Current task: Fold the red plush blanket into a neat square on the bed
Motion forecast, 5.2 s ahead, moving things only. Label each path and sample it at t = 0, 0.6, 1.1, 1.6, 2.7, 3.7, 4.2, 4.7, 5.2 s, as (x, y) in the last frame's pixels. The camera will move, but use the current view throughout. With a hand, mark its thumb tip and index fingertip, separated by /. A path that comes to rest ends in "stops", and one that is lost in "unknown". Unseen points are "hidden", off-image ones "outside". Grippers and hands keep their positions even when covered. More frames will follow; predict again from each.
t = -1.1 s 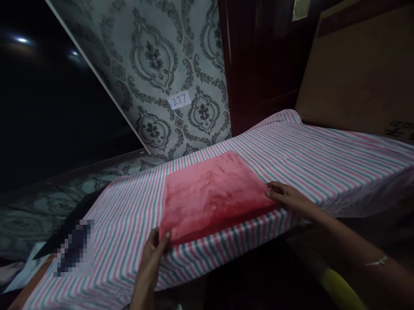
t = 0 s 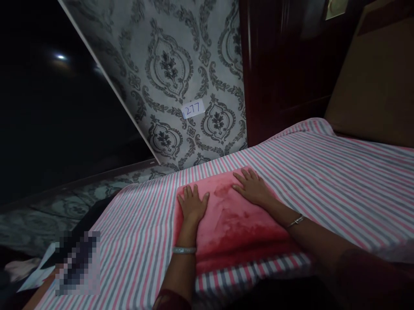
left hand: (206, 194)/(194, 186) (202, 199)/(197, 194) (250, 242)/(241, 214) (250, 241)/(242, 215) (246, 270)/(238, 239) (222, 269)/(210, 242) (224, 270)/(209, 241) (213, 262)/(207, 239) (251, 209)/(257, 195)
right hand: (232, 185)/(234, 174) (230, 186)/(229, 176) (222, 200)/(212, 190) (220, 186)/(215, 178) (202, 193)/(197, 186) (185, 220)/(176, 212) (179, 196)/(178, 192) (201, 221)/(191, 205) (238, 237)/(224, 217)

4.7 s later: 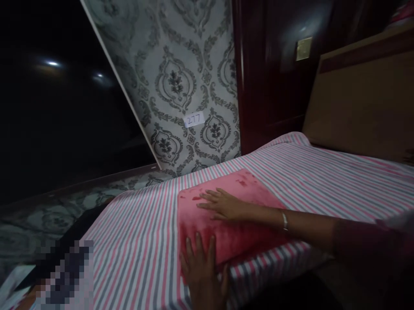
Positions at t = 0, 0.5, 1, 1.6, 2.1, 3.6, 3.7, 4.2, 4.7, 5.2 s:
left hand: (219, 261)/(213, 236) (253, 206)/(257, 194) (246, 177)/(245, 172) (238, 169)/(237, 167) (222, 190)/(218, 182) (194, 201)/(185, 193) (209, 212)/(203, 198) (238, 241)/(232, 217) (231, 236)/(226, 215) (251, 258)/(252, 231)
right hand: (208, 219)/(196, 206) (242, 232)/(228, 215) (245, 230)/(230, 210) (245, 230)/(230, 210) (240, 217)/(228, 204) (243, 193)/(237, 184) (241, 202)/(233, 191) (236, 217)/(227, 201) (232, 212)/(224, 202) (217, 212)/(206, 201)

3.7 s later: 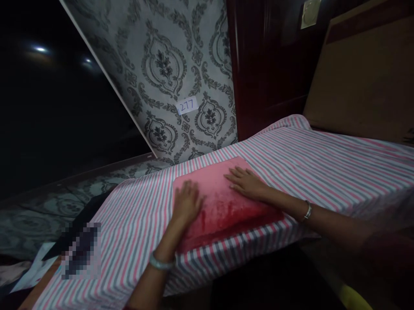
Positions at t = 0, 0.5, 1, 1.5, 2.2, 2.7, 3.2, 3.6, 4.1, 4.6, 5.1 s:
left hand: (200, 197)/(195, 185) (225, 221)/(221, 200) (219, 217)/(216, 199) (237, 235)/(237, 213) (240, 235)/(237, 213) (233, 243)/(224, 218) (230, 237)/(227, 221) (224, 238)/(216, 219) (212, 241)/(201, 221) (207, 237)/(199, 218) (208, 211)/(212, 199)
right hand: (230, 187)/(225, 177) (225, 200)/(218, 187) (222, 196)/(215, 187) (208, 196)/(199, 187) (203, 176)/(200, 173) (190, 206)/(179, 200) (179, 188)/(176, 185) (176, 188)/(173, 180) (171, 202)/(167, 200) (170, 193)/(164, 186) (224, 211)/(213, 198)

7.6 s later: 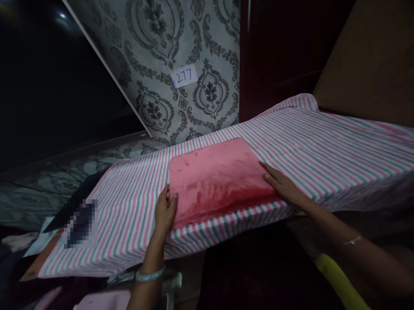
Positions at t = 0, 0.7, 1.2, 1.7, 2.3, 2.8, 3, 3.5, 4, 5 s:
left hand: (176, 193)/(171, 183) (181, 223)/(175, 200) (173, 221)/(177, 208) (204, 195)/(199, 178) (212, 194)/(204, 178) (191, 199)/(185, 186) (193, 202)/(189, 190) (238, 218)/(231, 200) (238, 218)/(231, 197) (212, 221)/(208, 207)
right hand: (261, 174)/(256, 161) (269, 198)/(263, 175) (274, 192)/(261, 180) (236, 185)/(228, 168) (227, 192)/(220, 174) (251, 182)/(244, 168) (253, 180)/(244, 168) (219, 206)/(205, 193) (219, 173)/(210, 162) (196, 170)/(190, 162)

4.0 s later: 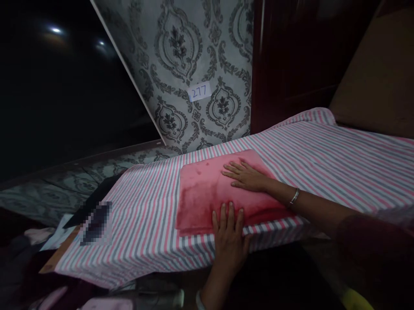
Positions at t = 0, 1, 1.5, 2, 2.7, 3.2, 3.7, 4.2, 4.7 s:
left hand: (250, 232)/(243, 209) (222, 233)/(218, 217) (214, 234)/(209, 220) (210, 232)/(208, 218) (264, 194)/(268, 182) (257, 165)/(258, 156) (249, 152)/(247, 148) (245, 184)/(245, 170) (238, 209)/(239, 190)
right hand: (230, 183)/(222, 172) (208, 179)/(201, 171) (187, 219)/(177, 214) (186, 179)/(183, 169) (258, 203)/(252, 188) (258, 203)/(253, 187) (260, 202)/(254, 186) (266, 200)/(257, 183) (259, 215)/(252, 194)

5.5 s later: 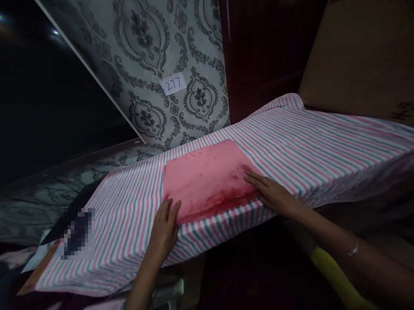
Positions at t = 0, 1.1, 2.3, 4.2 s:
red plush blanket: (208, 179) (207, 155) (171, 196) (222, 212)
left hand: (171, 222)/(180, 203) (136, 140)/(132, 132) (130, 227)/(125, 225) (168, 205)/(172, 193)
right hand: (263, 194)/(244, 177) (254, 99)/(248, 88) (164, 152)/(156, 146) (261, 198)/(249, 198)

